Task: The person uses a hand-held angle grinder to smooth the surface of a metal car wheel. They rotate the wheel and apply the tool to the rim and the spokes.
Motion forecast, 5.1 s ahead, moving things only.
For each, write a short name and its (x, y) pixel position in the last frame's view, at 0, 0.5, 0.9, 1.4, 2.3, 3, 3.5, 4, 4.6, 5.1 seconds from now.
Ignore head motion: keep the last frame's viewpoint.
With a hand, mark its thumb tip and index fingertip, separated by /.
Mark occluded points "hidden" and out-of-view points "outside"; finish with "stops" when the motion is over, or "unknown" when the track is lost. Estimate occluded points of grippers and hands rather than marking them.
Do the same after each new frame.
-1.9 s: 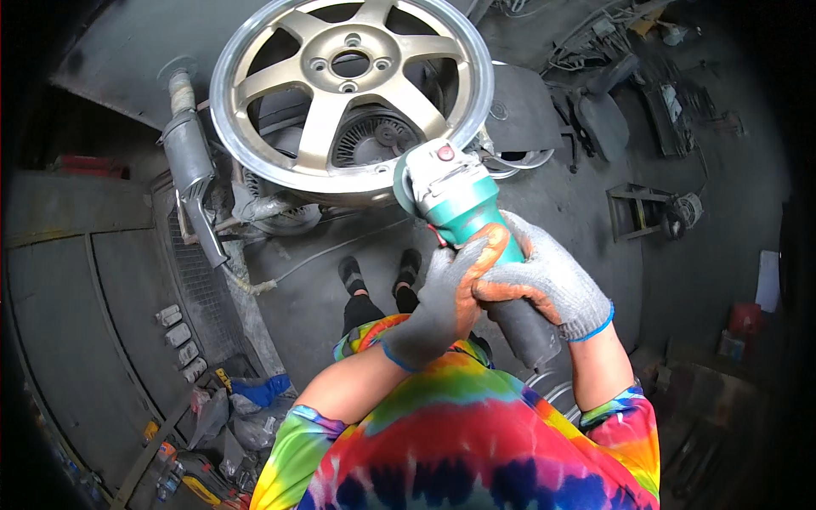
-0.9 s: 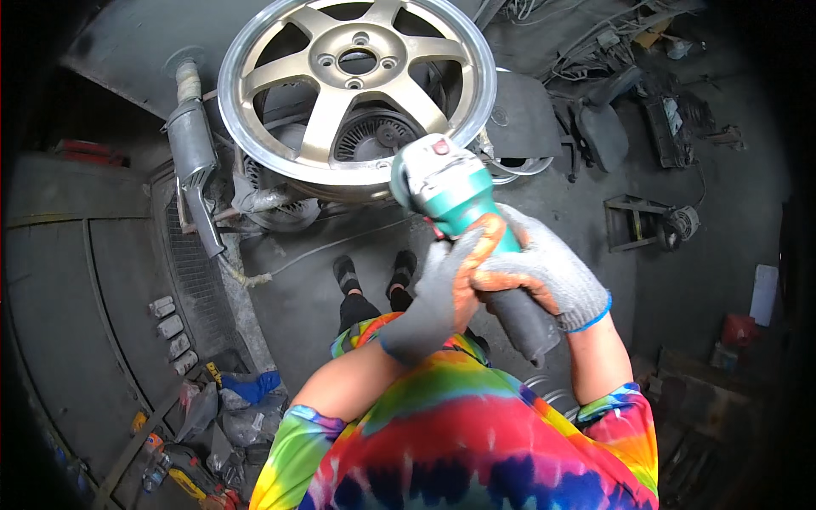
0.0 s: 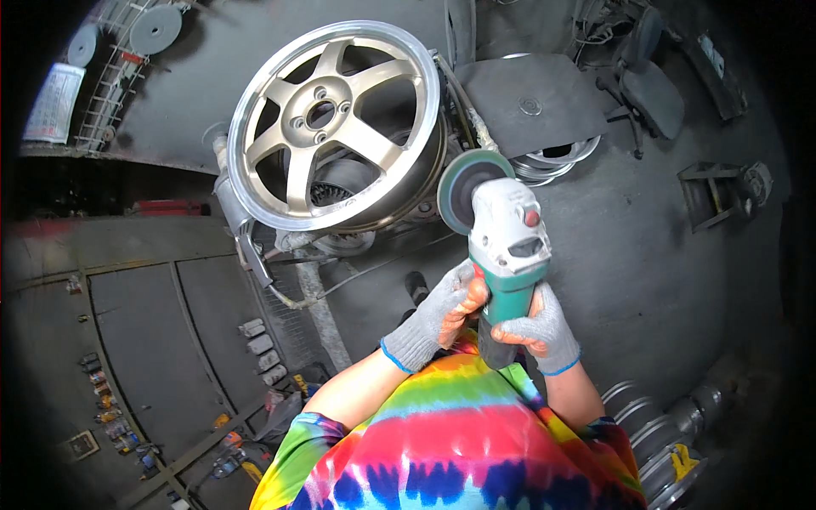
teal angle grinder: (507, 274) (517, 318) (537, 309) (542, 270) (515, 127) (574, 114) (563, 120) (570, 140) (575, 157) (572, 149)
gold alloy car wheel: (334, 125) (334, 125) (339, 122) (338, 124) (330, 149) (289, 130) (279, 141) (285, 144) (280, 146) (276, 150)
left hand: (488, 290)/(501, 260) (379, 263)/(356, 227) (375, 241)/(362, 198) (328, 242)/(354, 245) (309, 267)/(318, 251) (210, 179)/(219, 176) (198, 146)/(217, 157) (225, 215)/(243, 211) (200, 227)/(199, 220) (233, 262)/(238, 258)
right hand: (496, 334)/(491, 275) (504, 362)/(495, 304) (521, 361)/(513, 300) (532, 321)/(518, 270) (523, 181)/(479, 131) (589, 149)/(545, 106) (589, 145)/(538, 111) (594, 162)/(538, 132) (599, 180)/(540, 151) (585, 178)/(544, 147)

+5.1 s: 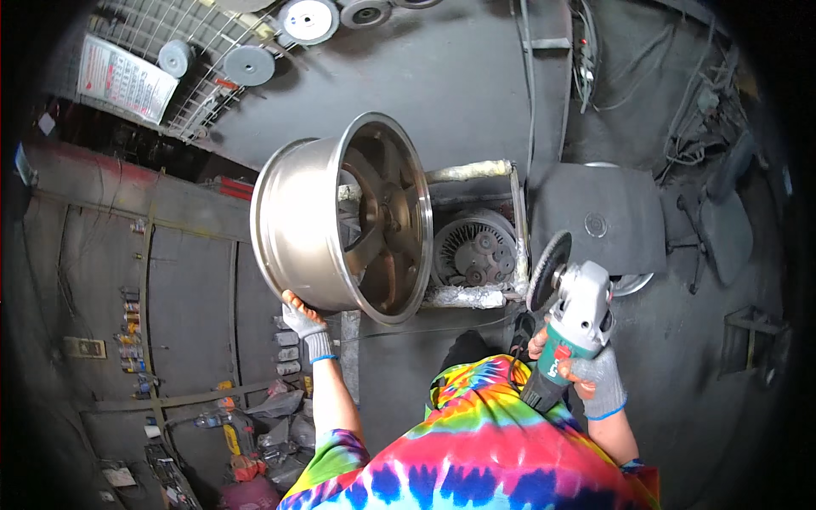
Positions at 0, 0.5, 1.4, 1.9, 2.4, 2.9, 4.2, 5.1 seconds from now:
teal angle grinder: (567, 335) (554, 327) (527, 211) (485, 130) (428, 129) (397, 150) (375, 137) (371, 100)
left hand: (283, 292)/(288, 291) (300, 277)/(306, 275) (545, 286)/(495, 258) (561, 224)/(517, 192) (471, 165)/(489, 134) (421, 163)/(454, 130) (380, 142)/(400, 113) (402, 101)/(418, 77)
right hand: (555, 372)/(550, 319) (556, 348)/(543, 294) (543, 189)/(506, 203) (497, 184)/(467, 129) (446, 190)/(402, 94) (400, 178)/(354, 113) (399, 136)/(343, 108) (392, 114)/(337, 74)

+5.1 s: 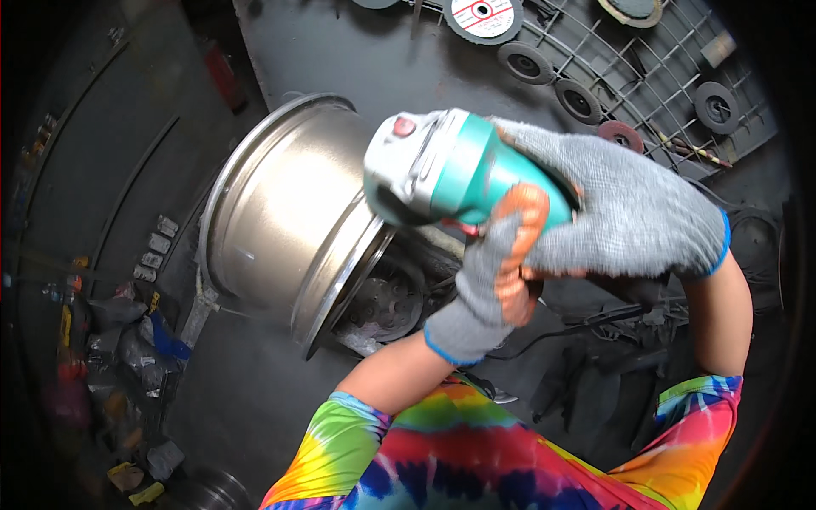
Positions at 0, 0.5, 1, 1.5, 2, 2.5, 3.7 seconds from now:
teal angle grinder: (500, 181) (506, 167) (538, 135) (582, 196) (563, 231) (538, 263) (516, 281)
gold alloy car wheel: (306, 219) (306, 219) (306, 219) (329, 217) (317, 217) (321, 214) (306, 222)
left hand: (518, 208)/(536, 188) (502, 199)/(522, 158) (530, 173)/(530, 144) (208, 180)/(207, 191) (208, 238)/(214, 233) (219, 241)/(229, 252) (561, 347)/(571, 304)
right hand: (539, 259)/(507, 126) (544, 228)/(506, 136) (557, 209)/(533, 95) (581, 254)/(582, 155) (562, 293)/(570, 180) (532, 338)/(552, 198) (527, 378)/(508, 229)

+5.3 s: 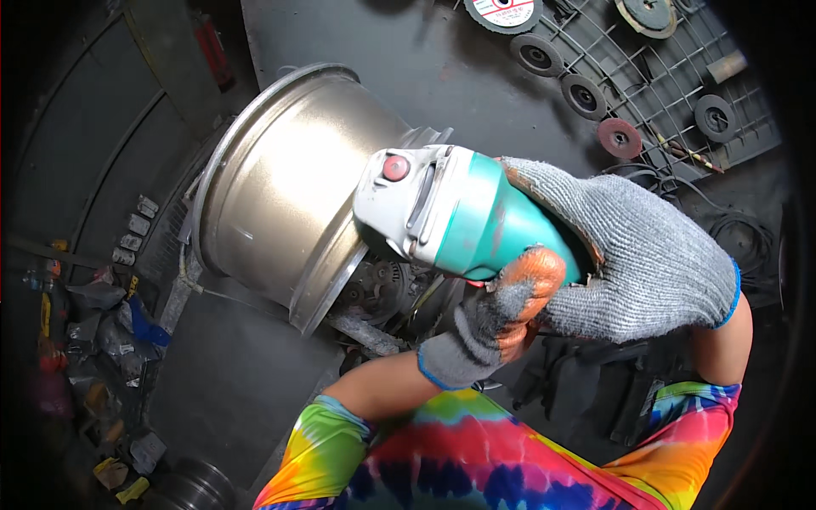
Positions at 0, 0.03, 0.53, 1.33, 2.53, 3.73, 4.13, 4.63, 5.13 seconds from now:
teal angle grinder: (504, 229) (505, 226) (539, 142) (522, 156) (520, 234) (545, 164) (549, 152) (557, 143) (554, 147)
left hand: (507, 267)/(520, 246) (508, 267)/(520, 248) (526, 166)/(546, 146) (499, 201)/(512, 172) (533, 283)/(551, 212) (540, 139)/(582, 137) (528, 112)/(567, 113) (546, 106)/(576, 105) (530, 110)/(562, 109)
right hand: (547, 305)/(518, 167) (547, 304)/(519, 169) (565, 212)/(539, 121) (564, 234)/(531, 129) (592, 365)/(542, 190) (609, 201)/(533, 137) (598, 164)/(533, 133) (607, 165)/(542, 120) (600, 163)/(548, 140)

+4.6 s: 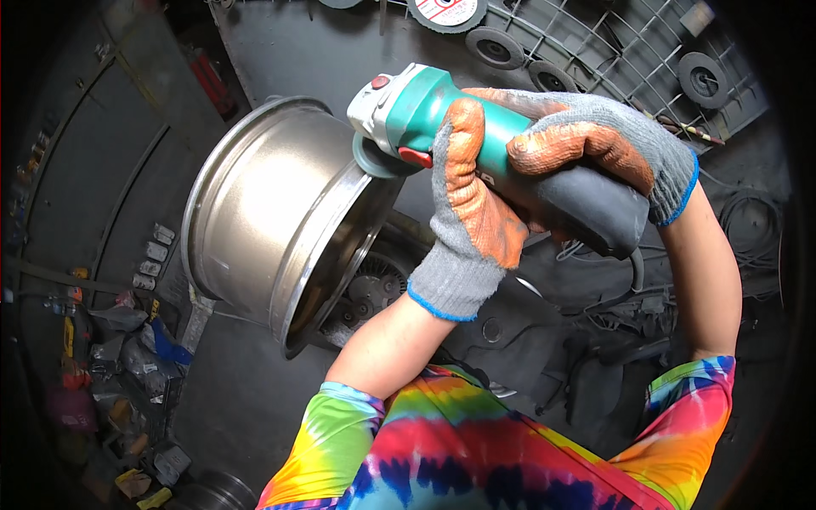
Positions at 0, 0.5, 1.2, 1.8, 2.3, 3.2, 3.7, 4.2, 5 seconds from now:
teal angle grinder: (482, 143) (482, 148) (479, 146) (488, 142) (468, 173) (459, 184) (441, 219) (425, 242) (463, 171)
left hand: (452, 107)/(507, 95) (445, 114)/(495, 103) (444, 109)/(496, 94) (444, 104)/(500, 91) (420, 146)/(490, 115) (413, 164)/(495, 130) (428, 228)/(489, 178) (414, 237)/(468, 184) (452, 157)/(504, 136)
right hand: (526, 158)/(476, 120) (522, 157)/(483, 140) (515, 148)/(478, 131) (518, 136)/(491, 129) (508, 191)/(452, 147) (486, 233)/(441, 153) (487, 313)/(452, 177) (470, 326)/(439, 184) (493, 220)/(461, 150)

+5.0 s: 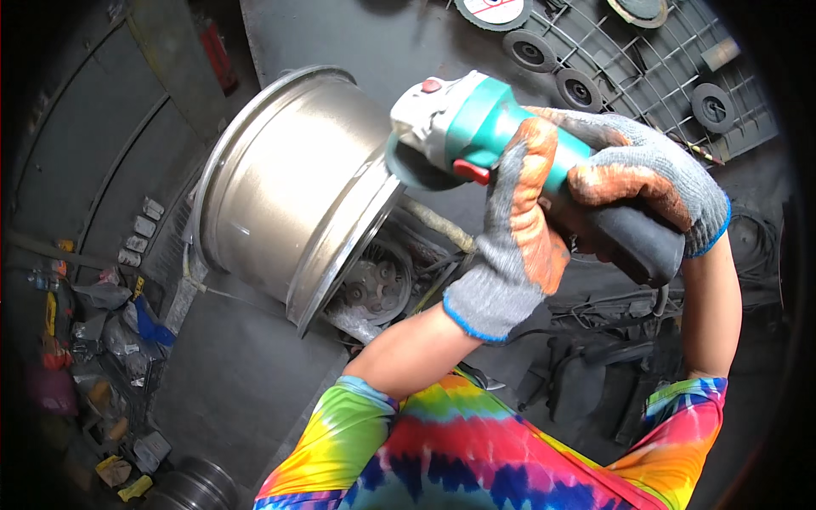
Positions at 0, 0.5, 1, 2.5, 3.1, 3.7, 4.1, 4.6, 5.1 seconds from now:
teal angle grinder: (525, 153) (533, 140) (552, 123) (488, 200) (510, 130) (484, 198) (523, 120) (479, 201) (515, 126)
left hand: (515, 139)/(552, 128) (519, 109)/(546, 104) (543, 140)/(560, 104) (514, 215)/(535, 150) (513, 155)/(525, 127) (503, 219)/(532, 142) (528, 115)/(544, 102) (504, 223)/(531, 146) (504, 138)/(528, 121)
right hand: (587, 194)/(518, 135) (581, 156)/(517, 124) (586, 210)/(544, 96) (542, 254)/(506, 141) (561, 186)/(520, 88) (534, 262)/(493, 138) (553, 177)/(515, 83) (530, 267)/(488, 135) (537, 174)/(515, 87)

